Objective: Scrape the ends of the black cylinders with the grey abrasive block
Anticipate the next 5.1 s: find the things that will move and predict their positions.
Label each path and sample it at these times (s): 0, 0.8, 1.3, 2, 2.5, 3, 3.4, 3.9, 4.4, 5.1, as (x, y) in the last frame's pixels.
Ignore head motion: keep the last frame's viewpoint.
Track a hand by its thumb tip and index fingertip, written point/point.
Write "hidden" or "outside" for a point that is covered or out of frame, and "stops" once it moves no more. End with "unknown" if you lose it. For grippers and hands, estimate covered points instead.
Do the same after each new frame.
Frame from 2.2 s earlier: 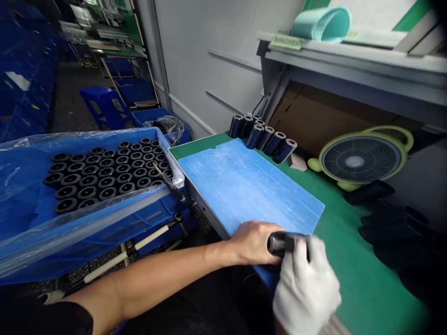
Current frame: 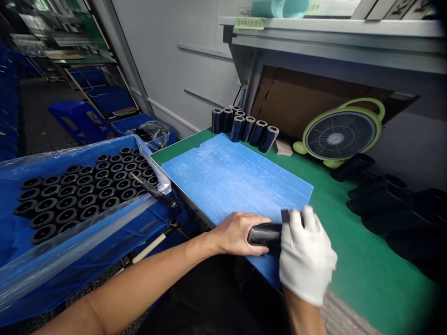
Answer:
black cylinder: (269, 235) (268, 237) (272, 237) (273, 225) (280, 213) (278, 228) (268, 222) (273, 221) (274, 219) (266, 220)
grey abrasive block: (289, 219) (290, 215) (297, 237) (309, 275) (283, 235) (286, 262) (291, 214) (306, 196) (286, 238) (292, 201)
left hand: (268, 257)/(275, 227) (269, 257)/(277, 232) (265, 254)/(270, 226) (289, 195)/(287, 204) (280, 189)/(290, 210) (278, 187)/(290, 209) (275, 183)/(288, 206) (283, 189)/(288, 199) (275, 183)/(286, 205) (276, 184)/(284, 203)

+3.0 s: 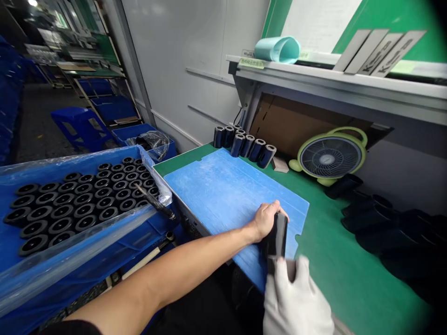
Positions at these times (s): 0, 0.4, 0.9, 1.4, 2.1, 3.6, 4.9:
black cylinder: (277, 237) (267, 231) (272, 230) (273, 228) (265, 229) (269, 238) (275, 259)
grey abrasive block: (285, 270) (288, 223) (302, 206) (284, 246) (289, 210) (275, 277) hidden
left hand: (276, 197)/(287, 219) (273, 193)/(285, 215) (280, 199)/(285, 209) (273, 194)/(284, 214) (274, 195)/(282, 212) (274, 197)/(281, 216) (277, 279)/(277, 245)
right hand: (276, 245)/(276, 234) (278, 225)/(277, 220) (301, 204)/(299, 201) (276, 238)/(275, 231) (277, 227)/(277, 220) (281, 267)/(276, 253) unknown

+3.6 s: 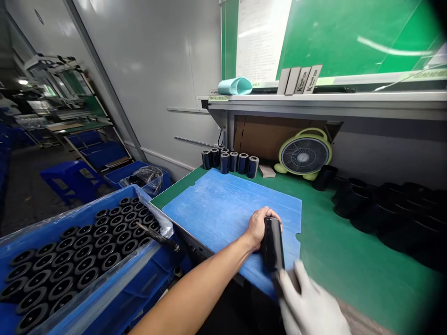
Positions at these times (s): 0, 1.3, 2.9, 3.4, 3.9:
black cylinder: (273, 244) (282, 264) (281, 261) (280, 261) (273, 253)
grey abrasive block: (288, 283) hidden (358, 246) (353, 263) (346, 285)
left hand: (267, 203)/(279, 219) (287, 283)/(281, 250) (286, 282)/(280, 251) (285, 280)/(280, 252) (273, 245)/(269, 226)

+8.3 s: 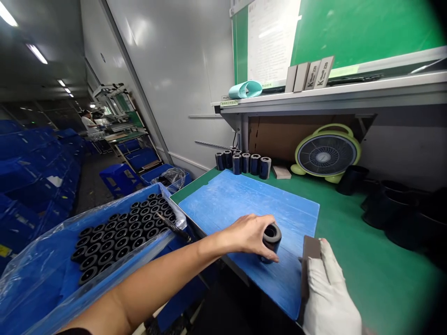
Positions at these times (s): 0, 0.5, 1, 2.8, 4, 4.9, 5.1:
black cylinder: (270, 242) (271, 241) (274, 241) (291, 257) (288, 252) (294, 261) (289, 253)
grey abrasive block: (311, 261) (285, 219) (288, 217) (341, 232) (339, 290) (282, 282) (280, 265)
left hand: (279, 263)/(272, 236) (271, 258)/(279, 239) (274, 260)/(280, 239) (287, 271)/(287, 246) (292, 272)/(286, 241) (293, 274)/(297, 255) (292, 271)/(295, 252)
right hand: (306, 273)/(312, 246) (290, 245)/(297, 222) (288, 276)/(298, 243) (345, 228)/(328, 204) (332, 299)/(335, 260) (282, 281)/(282, 253) (281, 283)/(282, 255)

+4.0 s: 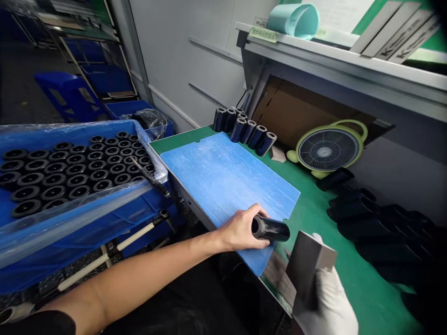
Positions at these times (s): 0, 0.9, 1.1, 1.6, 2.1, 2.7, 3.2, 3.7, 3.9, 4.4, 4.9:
black cylinder: (270, 229) (272, 236) (269, 230) (273, 236) (265, 227) (266, 231) (258, 237) (250, 228) (242, 222) (248, 225) (257, 231)
grey abrasive block: (310, 268) (263, 254) (264, 240) (262, 253) (278, 255) (260, 243) (302, 264) (263, 251) (246, 234) (253, 245) (357, 292)
left hand: (270, 246)/(271, 219) (268, 246)/(276, 232) (269, 244)/(275, 230) (269, 243)/(275, 230) (260, 242)/(264, 219) (259, 241)/(266, 229) (248, 248)/(260, 227) (243, 241)/(259, 225) stops
right hand: (301, 273)/(315, 246) (259, 251)/(274, 233) (258, 252)/(272, 234) (258, 247)/(270, 226) (264, 259)/(291, 246) (252, 247)/(259, 229) (296, 274)/(314, 250) (260, 257)/(259, 240) (261, 248)/(257, 233) (254, 247)/(250, 236) (382, 309)/(352, 254)

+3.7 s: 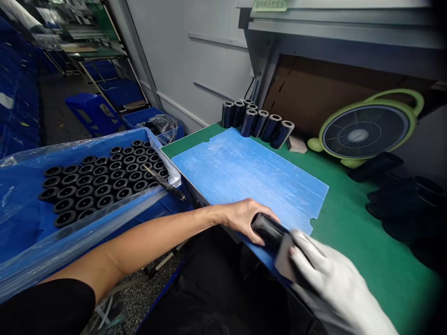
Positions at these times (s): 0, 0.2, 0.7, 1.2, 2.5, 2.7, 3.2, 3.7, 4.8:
black cylinder: (271, 231) (261, 224) (268, 228) (279, 234) (277, 236) (275, 236) (266, 227) (281, 237) (284, 243)
grey abrasive block: (289, 259) (267, 238) (277, 251) (428, 318) (303, 259) (300, 255) (284, 238) (327, 279) hidden
left hand: (265, 246)/(281, 227) (263, 243)/(278, 227) (263, 244)/(280, 227) (265, 244)/(279, 227) (265, 246)/(279, 229) (265, 245)/(280, 228) (266, 245)/(280, 225) (274, 251)/(286, 224) (279, 257)/(293, 230)
right hand: (286, 264)/(283, 246) (286, 255)/(280, 238) (278, 254)/(272, 241) outside/(415, 266) (291, 254)/(288, 237) (294, 256)/(289, 237) (301, 256)/(296, 234) (316, 283)/(345, 260) unknown

